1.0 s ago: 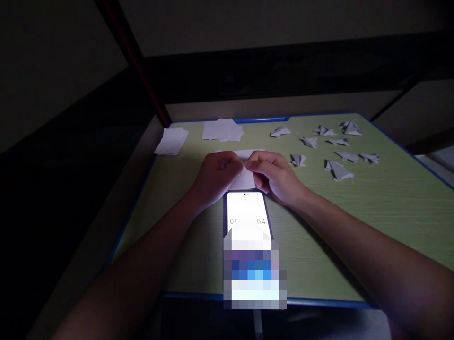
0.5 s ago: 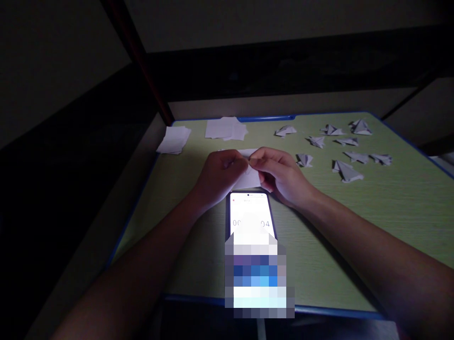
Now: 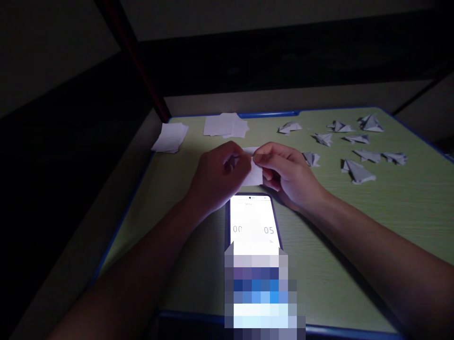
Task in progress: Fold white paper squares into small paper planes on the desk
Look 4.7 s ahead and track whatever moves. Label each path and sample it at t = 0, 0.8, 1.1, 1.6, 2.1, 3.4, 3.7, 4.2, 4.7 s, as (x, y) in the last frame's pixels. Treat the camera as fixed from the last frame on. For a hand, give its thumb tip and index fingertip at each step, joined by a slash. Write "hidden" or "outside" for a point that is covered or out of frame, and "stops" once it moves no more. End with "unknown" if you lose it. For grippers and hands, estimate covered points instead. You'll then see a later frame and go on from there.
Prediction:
right hand: (253, 160)/(257, 164) (251, 160)/(254, 163) (251, 159)/(255, 162) (249, 158)/(253, 163) (250, 157)/(255, 163) (244, 169)/(256, 171) (240, 172)/(255, 174) (241, 169)/(254, 173) (249, 164)/(257, 170)

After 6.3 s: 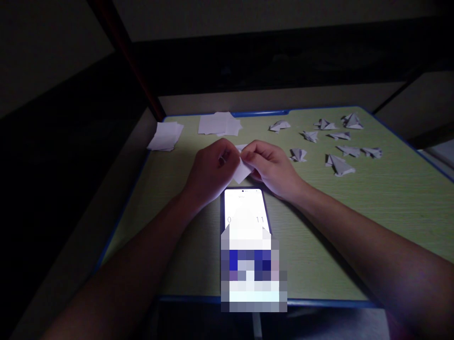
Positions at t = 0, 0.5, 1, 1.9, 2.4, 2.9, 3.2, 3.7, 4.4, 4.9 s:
partly folded white paper square: (240, 167) (241, 167) (241, 167) (237, 169) (237, 168) (238, 169) (239, 168) (242, 165) (247, 158) (247, 157)
right hand: (239, 156)/(242, 164) (239, 156)/(243, 164) (239, 156)/(242, 164) (232, 163)/(242, 168) (230, 167)/(242, 169) (233, 168)/(243, 170) (233, 169)/(245, 170) (236, 163)/(245, 167) (239, 156)/(247, 163) (239, 153)/(250, 163)

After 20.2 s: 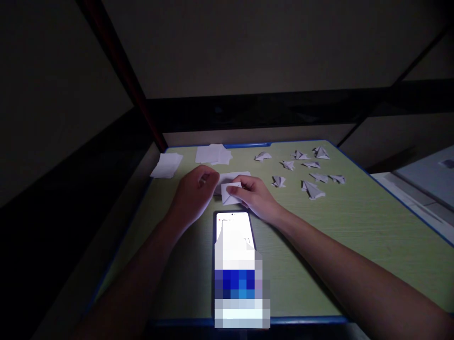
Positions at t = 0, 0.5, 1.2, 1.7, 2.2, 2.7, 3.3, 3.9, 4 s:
left hand: (218, 172)/(218, 180) (223, 186)/(223, 194) (223, 187)/(221, 196) (223, 188)/(221, 198) (222, 190)/(219, 199) (222, 190)/(221, 196) stops

